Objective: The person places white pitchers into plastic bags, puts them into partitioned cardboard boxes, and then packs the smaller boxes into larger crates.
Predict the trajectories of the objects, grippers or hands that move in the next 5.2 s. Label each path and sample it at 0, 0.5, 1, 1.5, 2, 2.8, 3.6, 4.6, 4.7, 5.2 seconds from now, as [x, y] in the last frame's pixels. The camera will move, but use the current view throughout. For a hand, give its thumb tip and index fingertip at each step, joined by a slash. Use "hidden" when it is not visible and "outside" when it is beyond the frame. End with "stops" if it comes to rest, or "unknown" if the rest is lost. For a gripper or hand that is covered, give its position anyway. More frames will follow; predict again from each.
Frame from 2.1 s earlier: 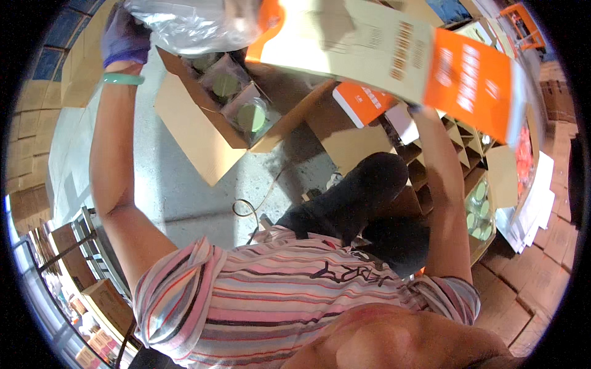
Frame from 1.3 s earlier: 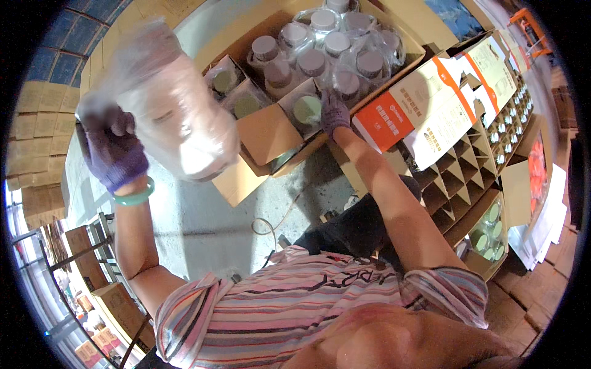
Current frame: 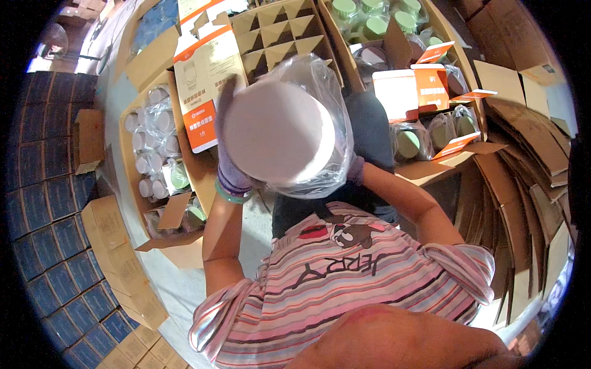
white pitcher with handle: [282, 134] [298, 218] [284, 140] [241, 131] [303, 147] [310, 145] [285, 171] [331, 192] stops
clear plastic bag: [309, 125] [312, 107] [314, 89] [321, 110] hidden hidden hidden hidden hidden hidden
round gray pitcher base: hidden hidden hidden hidden [374, 122] [377, 134] [336, 177] [334, 102] [323, 110] [308, 113]
left hand: [276, 128]/[227, 86] [295, 158]/[294, 137] [258, 179]/[213, 131] [194, 186]/[157, 157] [244, 193]/[214, 153] [256, 145]/[250, 123] [265, 144]/[278, 137] [291, 171]/[288, 121] [279, 167]/[273, 124] [263, 158]/[266, 146]
right hand: [309, 177]/[300, 135] [292, 165]/[280, 150] [300, 151]/[308, 129] [337, 143]/[324, 124] [363, 143]/[358, 87] [358, 138]/[363, 96] [340, 218]/[305, 159] [352, 121]/[317, 54] [336, 145]/[304, 61] [318, 121]/[290, 66]

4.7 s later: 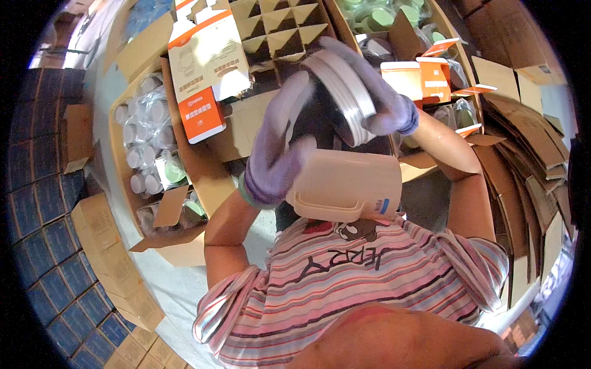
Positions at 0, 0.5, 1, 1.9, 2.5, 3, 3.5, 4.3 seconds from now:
white pitcher with handle: [344, 184] [344, 184] [344, 184] [344, 184] [344, 184] [344, 184] [344, 184] [312, 197]
round gray pitcher base: [340, 97] [318, 98] [332, 103] [347, 107] [361, 109] [344, 102] [341, 115] [348, 114]
silver vacuum flask liner: hidden hidden hidden hidden hidden [232, 91] [212, 85] [448, 133]
stack of flat orange and cream cartons: [209, 65] [209, 65] [210, 59] [222, 55] [293, 47] stops
left hand: [308, 154]/[303, 107] [284, 144]/[289, 131] [199, 87]/[187, 92] [206, 85]/[202, 83] [228, 72]/[221, 73] [247, 86]/[237, 81] [177, 126]/[174, 119] [267, 225]/[267, 174]
right hand: [370, 132]/[332, 45] [343, 107]/[314, 49] [350, 103]/[323, 72] [371, 105]/[347, 79] [381, 115]/[360, 84] [344, 114]/[329, 75] [333, 116]/[325, 74] [493, 146]/[479, 131]

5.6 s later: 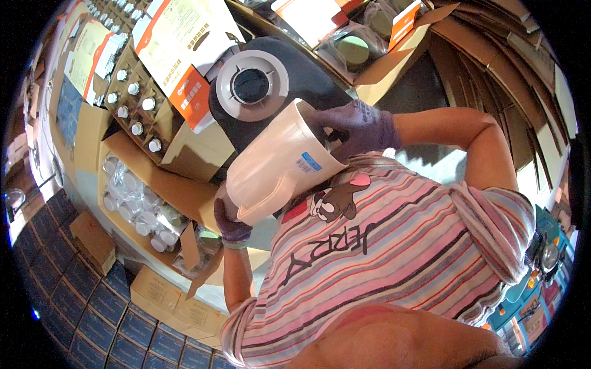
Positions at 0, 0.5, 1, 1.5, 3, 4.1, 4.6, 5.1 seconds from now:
white pitcher with handle: [277, 164] [257, 179] [257, 143] [262, 139] [255, 131] [226, 118] [227, 122] [238, 118]
round gray pitcher base: [251, 86] [248, 89] [231, 82] [263, 122] [285, 80] [271, 59] [267, 73] [284, 70]
silver vacuum flask liner: [323, 132] [255, 177] [263, 123] hidden hidden hidden hidden hidden
left hand: [212, 203]/[228, 182] [216, 206]/[229, 184] [234, 198]/[233, 182] [229, 194]/[229, 176] [185, 200]/[191, 174] [163, 196]/[169, 171] [168, 188]/[172, 164] [170, 182]/[178, 158]
right hand: [333, 159]/[303, 117] [258, 89]/[208, 74] [275, 103]/[187, 46] [314, 130]/[211, 110] [271, 8]/outside [300, 112]/[247, 22] [272, 16]/outside [232, 31]/[206, 7]

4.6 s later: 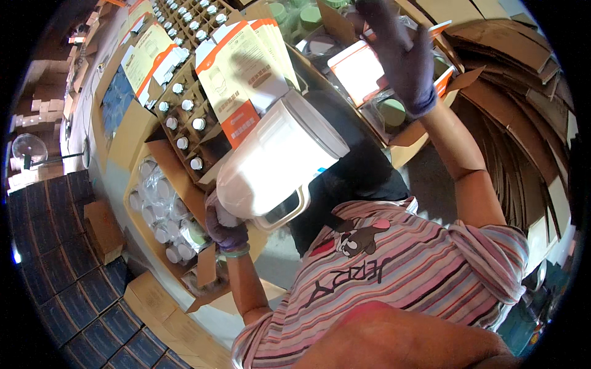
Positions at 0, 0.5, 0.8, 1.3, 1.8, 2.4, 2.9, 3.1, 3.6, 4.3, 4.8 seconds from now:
white pitcher with handle: [275, 161] [290, 160] [293, 157] [285, 152] [284, 146] [286, 153] [291, 148] [283, 148] [287, 146] [279, 152] [279, 154]
round gray pitcher base: [317, 125] [339, 127] [339, 121] [323, 113] [320, 105] [337, 112] [334, 110] [314, 104] [332, 98] [328, 113] [344, 122]
left hand: [208, 207]/[216, 187] [212, 202]/[224, 183] [215, 197]/[230, 178] [213, 196]/[225, 180] [211, 190]/[225, 175] [228, 206]/[214, 192] [214, 194]/[227, 175] [219, 188]/[233, 175] [213, 207]/[214, 185] [208, 201]/[212, 179] [207, 184]/[213, 166]
right hand: [335, 80]/[317, 57] [302, 86]/[283, 58] [308, 78]/[291, 49] [291, 88]/[287, 58] [326, 58]/[313, 54] [306, 76]/[291, 46] [313, 68]/[294, 71] [345, 50]/[327, 39] [334, 131]/[316, 65] [342, 149]/[314, 80] [345, 154]/[328, 76]

